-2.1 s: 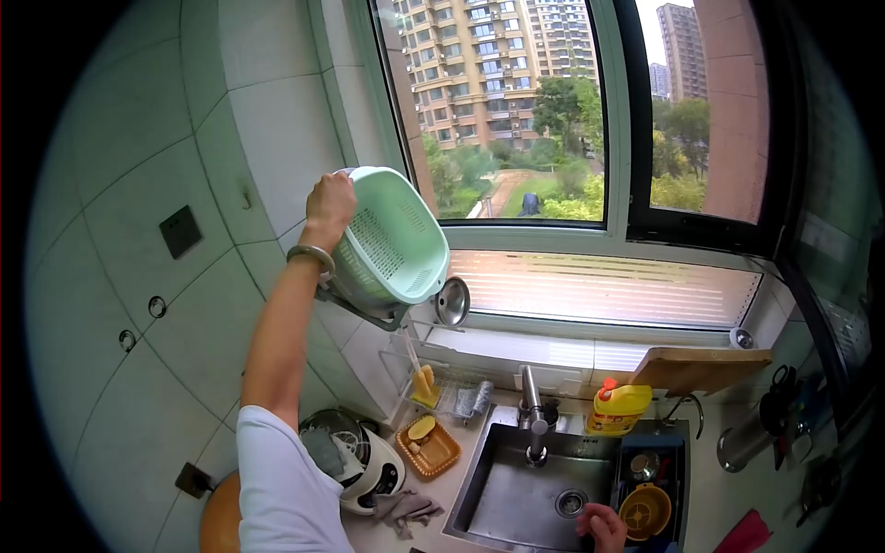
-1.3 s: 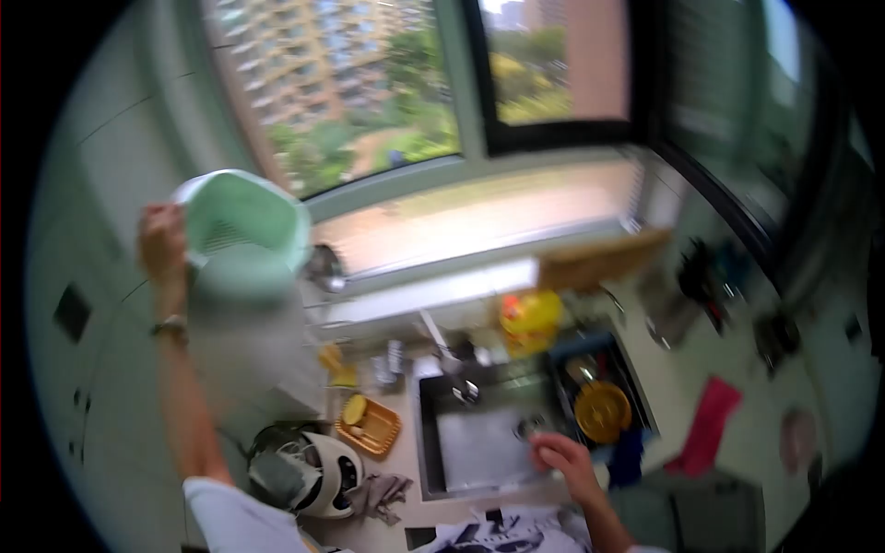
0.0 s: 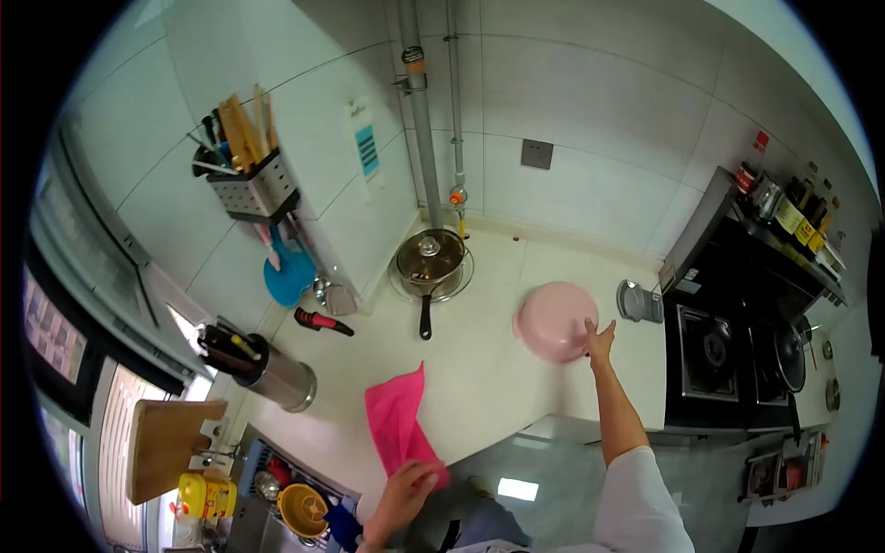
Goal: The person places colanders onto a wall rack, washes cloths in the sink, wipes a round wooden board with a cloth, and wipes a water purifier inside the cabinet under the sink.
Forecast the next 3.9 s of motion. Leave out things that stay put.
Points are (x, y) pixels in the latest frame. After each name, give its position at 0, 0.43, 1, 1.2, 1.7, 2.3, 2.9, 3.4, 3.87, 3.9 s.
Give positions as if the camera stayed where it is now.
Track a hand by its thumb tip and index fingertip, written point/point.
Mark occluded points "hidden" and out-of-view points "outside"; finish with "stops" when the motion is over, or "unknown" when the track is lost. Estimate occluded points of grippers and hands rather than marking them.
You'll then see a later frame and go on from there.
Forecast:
pink basin with red colander insert: (557, 321) (535, 347) (480, 387) (402, 433) outside outside outside outside outside outside
small yellow colander with blue bowl: (303, 509) (303, 509) (303, 509) (303, 509) (303, 509) (293, 507) outside outside outside outside
left hand: (432, 479)/(437, 465) (525, 356)/(496, 349) (397, 398)/(417, 389) (373, 476)/(338, 449) outside outside outside outside unknown
right hand: (586, 320)/(610, 320) (558, 351)/(575, 342) (541, 397)/(544, 373) (489, 422)/(476, 405) outside/(314, 543) (312, 533)/(308, 530) outside outside outside outside

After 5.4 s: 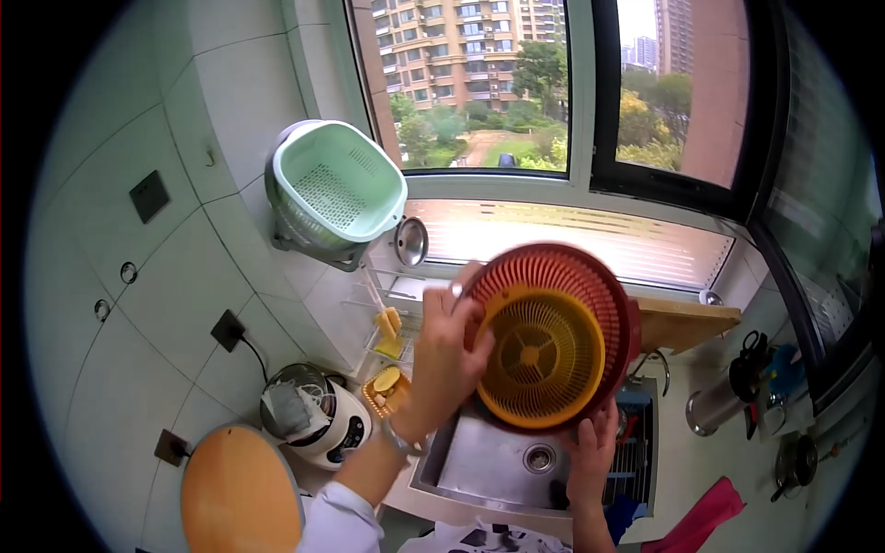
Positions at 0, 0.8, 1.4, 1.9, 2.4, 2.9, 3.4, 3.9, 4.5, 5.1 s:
pink basin with red colander insert: (548, 335) (341, 179) stops
small yellow colander with blue bowl: (538, 357) (355, 183) stops
grey cloth: (370, 463) (370, 463) (370, 463) (382, 466) (515, 459) (506, 427) (502, 438) (505, 434) (501, 436) (514, 423)
left hand: (485, 327)/(473, 312) (321, 166)/(301, 153) (380, 227)/(369, 196) (406, 471)/(397, 460) (495, 438)/(495, 432) (500, 395)/(502, 375) (492, 415)/(494, 415) (499, 404)/(502, 399) (493, 416)/(495, 409) (490, 421)/(494, 406)
right hand: (586, 417)/(603, 391) (590, 431)/(595, 420) (590, 449)/(592, 437) (566, 475)/(564, 470) (514, 459)/(513, 453) (516, 421)/(508, 424) (511, 422)/(514, 418) (513, 414)/(506, 421) (507, 420)/(504, 420) (535, 406)/(530, 407)

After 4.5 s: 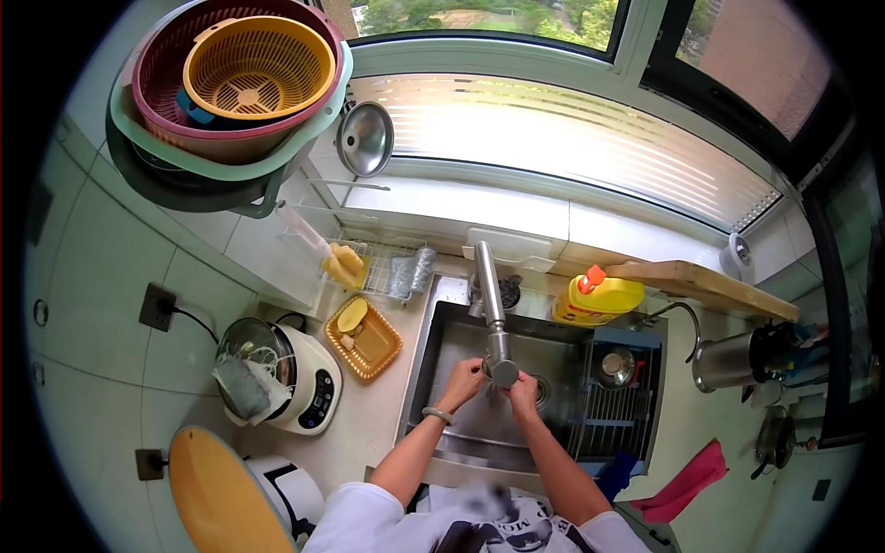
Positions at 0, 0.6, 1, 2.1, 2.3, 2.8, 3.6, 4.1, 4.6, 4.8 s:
grey cloth: (495, 383) (510, 368) hidden hidden hidden (491, 391) (489, 401) (488, 387) (518, 412) (524, 413)
left hand: (488, 367)/(489, 356) (484, 374)/(489, 356) (524, 396)/(518, 385) (517, 384)/(518, 361) (507, 385)/(506, 369) (469, 365)/(475, 380) (481, 399)/(477, 392) (481, 390)/(476, 382) (507, 406)/(506, 392) (527, 412)/(533, 402)
right hand: (503, 370)/(500, 369) (537, 351)/(530, 351) (515, 363)/(497, 371) (522, 351)/(497, 354) (502, 362)/(486, 366) (508, 372)/(505, 388) (508, 299)/(496, 300) (489, 361)/(478, 368) (507, 423)/(509, 417) (495, 431)/(500, 425)

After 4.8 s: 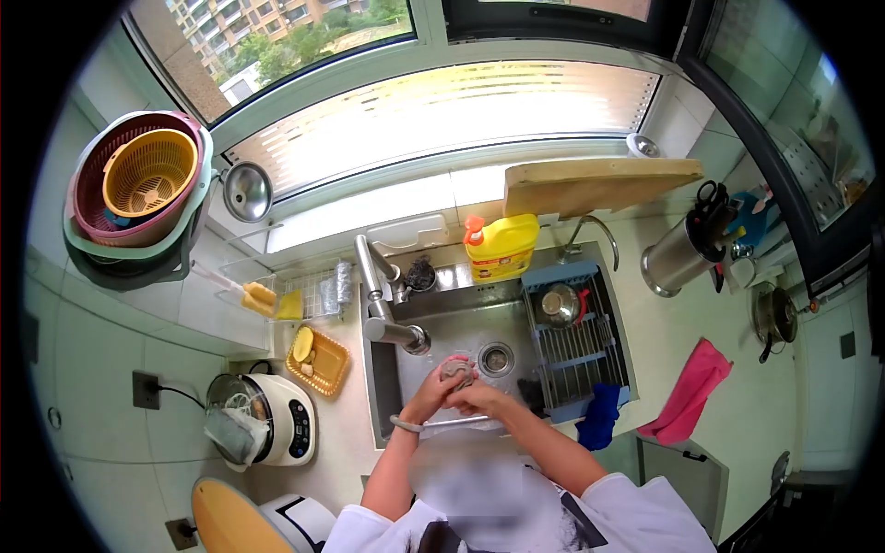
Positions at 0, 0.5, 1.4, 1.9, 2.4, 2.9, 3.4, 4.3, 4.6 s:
grey cloth: (458, 373) (466, 365) (483, 361) (476, 362) (457, 382) hidden hidden (475, 376) (474, 375)
left hand: (461, 372)/(469, 362) (472, 371)/(457, 358) (488, 324)/(493, 339) (462, 334)/(471, 345) (474, 310)/(492, 364) (484, 310)/(492, 332) (469, 324)/(480, 342) (490, 352)/(495, 355) (481, 336)/(478, 329)
right hand: (445, 402)/(449, 394) (453, 377)/(459, 378) (459, 396)/(466, 389) (461, 382)/(471, 379) (495, 439)/(486, 418) (473, 403)/(477, 391) (465, 377)/(472, 375) (458, 408)/(462, 401) (458, 384)/(462, 378)

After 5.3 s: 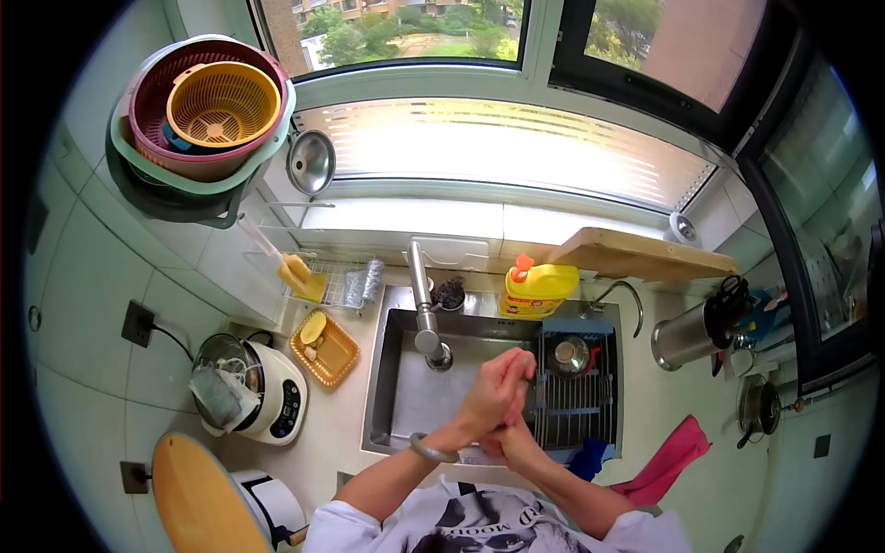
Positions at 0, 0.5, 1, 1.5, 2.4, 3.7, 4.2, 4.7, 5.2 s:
grey cloth: (488, 402) (484, 399) (467, 413) (471, 412) (501, 402) (652, 416) stops
dark blue cloth: (586, 458) (586, 458) (586, 458) (586, 458) (586, 458) (543, 445) (481, 465) (492, 427) (441, 393)
small steel bowl: (571, 355) (571, 355) (569, 353) (575, 412) stops
left hand: (525, 359)/(527, 378) (485, 391)/(480, 377) (475, 413)/(472, 394) (477, 411)/(474, 393) (504, 412)/(494, 412) (529, 466)/(531, 430) (450, 456)/(475, 453) (434, 415)/(438, 385) (431, 346)/(434, 322)
right hand: (476, 425)/(484, 424) (491, 412)/(490, 397) (557, 366)/(569, 341) (578, 423)/(590, 403) (532, 404)/(521, 402) (563, 438)/(556, 425) (517, 460)/(520, 435) (506, 423)/(508, 401) (458, 379)/(452, 367)

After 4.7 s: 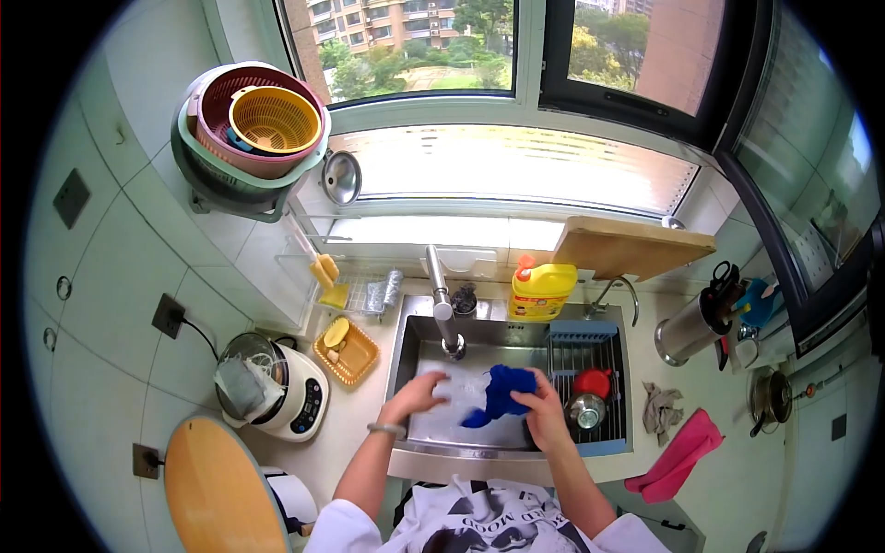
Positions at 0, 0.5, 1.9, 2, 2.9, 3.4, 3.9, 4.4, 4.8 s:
dark blue cloth: (501, 393) (455, 378) (451, 373) (439, 372) (449, 352) (456, 378) (456, 373) (419, 362) (455, 375)
left hand: (449, 403)/(453, 376) (446, 342)/(448, 321) (451, 342)/(452, 353) (466, 351)/(462, 356) (455, 362)/(457, 358) (463, 352)/(459, 351) (456, 358)/(450, 365) (458, 370)/(454, 354) (453, 356)/(453, 351)
right hand: (514, 393)/(515, 374) (471, 368)/(465, 359) (465, 364)/(454, 362) (471, 364)/(460, 360) (470, 361)/(462, 363) (465, 362)/(457, 363) (484, 363)/(475, 367) (452, 311)/(445, 319) (455, 353)/(446, 367)

